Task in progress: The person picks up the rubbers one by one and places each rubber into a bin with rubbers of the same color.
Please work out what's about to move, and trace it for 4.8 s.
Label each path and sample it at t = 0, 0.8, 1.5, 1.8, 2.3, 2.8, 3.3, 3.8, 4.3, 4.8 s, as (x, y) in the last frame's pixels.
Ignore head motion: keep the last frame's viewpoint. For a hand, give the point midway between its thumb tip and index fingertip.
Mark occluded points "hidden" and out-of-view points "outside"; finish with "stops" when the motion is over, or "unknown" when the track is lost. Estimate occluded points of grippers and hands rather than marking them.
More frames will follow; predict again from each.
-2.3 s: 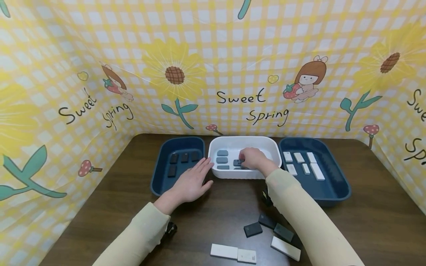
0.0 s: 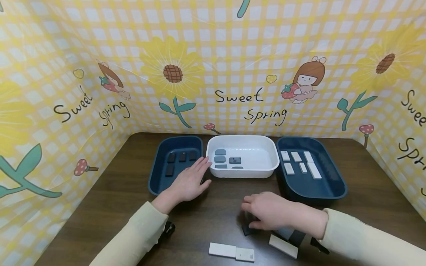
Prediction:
black rubber: (249, 228) (248, 228) (244, 207) (240, 188) (227, 172) (202, 164) (180, 169) stops
right hand: (238, 217) (239, 228) (235, 207) (230, 189) (217, 173) (190, 165) (171, 170) (171, 173) stops

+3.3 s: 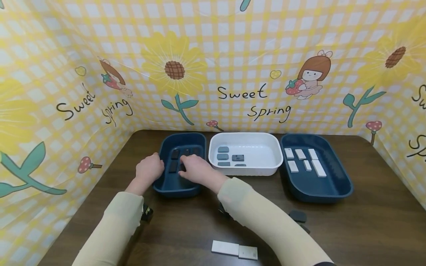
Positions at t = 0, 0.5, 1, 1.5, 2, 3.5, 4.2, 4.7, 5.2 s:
black rubber: (269, 217) (269, 217) (269, 217) (269, 217) (269, 217) (269, 217) (269, 217) (264, 216) (263, 210)
right hand: (174, 167) (174, 170) (178, 172) (176, 170) (176, 168) (254, 184) (264, 210) (255, 216) (254, 211)

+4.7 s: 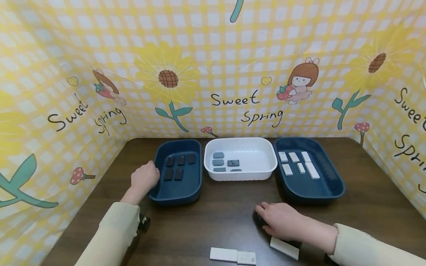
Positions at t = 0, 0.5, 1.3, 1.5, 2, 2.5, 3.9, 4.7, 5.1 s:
black rubber: (261, 221) (259, 214) (224, 187) (213, 178) (192, 164) (187, 167) (188, 173) stops
right hand: (252, 221) (251, 216) (212, 187) (201, 178) (180, 165) (179, 166) (180, 170) (203, 185) (209, 221)

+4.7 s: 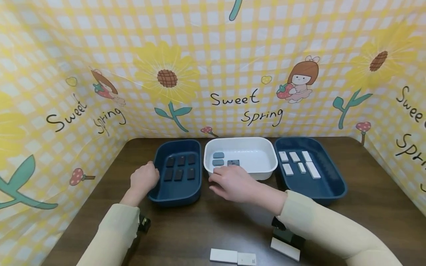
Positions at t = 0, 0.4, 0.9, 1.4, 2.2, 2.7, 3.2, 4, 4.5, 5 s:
long white rubber: (224, 256) (224, 256) (224, 256) (217, 257) (218, 242) (233, 217) (265, 189) (301, 172) (294, 181) (292, 184)
left hand: (148, 168) (148, 168) (148, 168) (148, 168) (148, 168) (149, 167) (175, 154) (257, 170) (269, 172) (269, 173)
right hand: (203, 185) (209, 222) (206, 254) (205, 258) (206, 241) (222, 215) (253, 186) (289, 171) (284, 180) (283, 182)

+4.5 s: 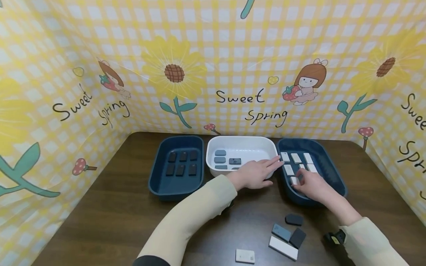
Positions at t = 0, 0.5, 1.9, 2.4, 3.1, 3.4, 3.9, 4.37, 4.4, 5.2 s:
long white rubber: (284, 248) (284, 248) (284, 248) (284, 248) (280, 248) (279, 246) (288, 220) (314, 184) (315, 182) (310, 182)
right hand: (285, 181) (284, 183) (274, 216) (270, 243) (268, 247) (268, 245) (278, 221) (303, 187) (304, 185) (300, 178)

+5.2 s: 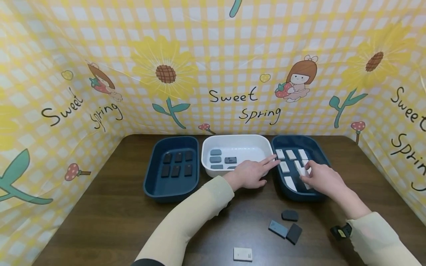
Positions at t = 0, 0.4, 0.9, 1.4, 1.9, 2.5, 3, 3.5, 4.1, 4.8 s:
short white rubber with printed label: (243, 254) (243, 254) (243, 254) (243, 254) (243, 254) (243, 254) (242, 253) (248, 246) (281, 200) (317, 172)
right hand: (295, 174) (294, 179) (295, 175) (282, 179) (244, 224) (228, 247) (231, 254) (236, 246) (268, 201) (304, 171)

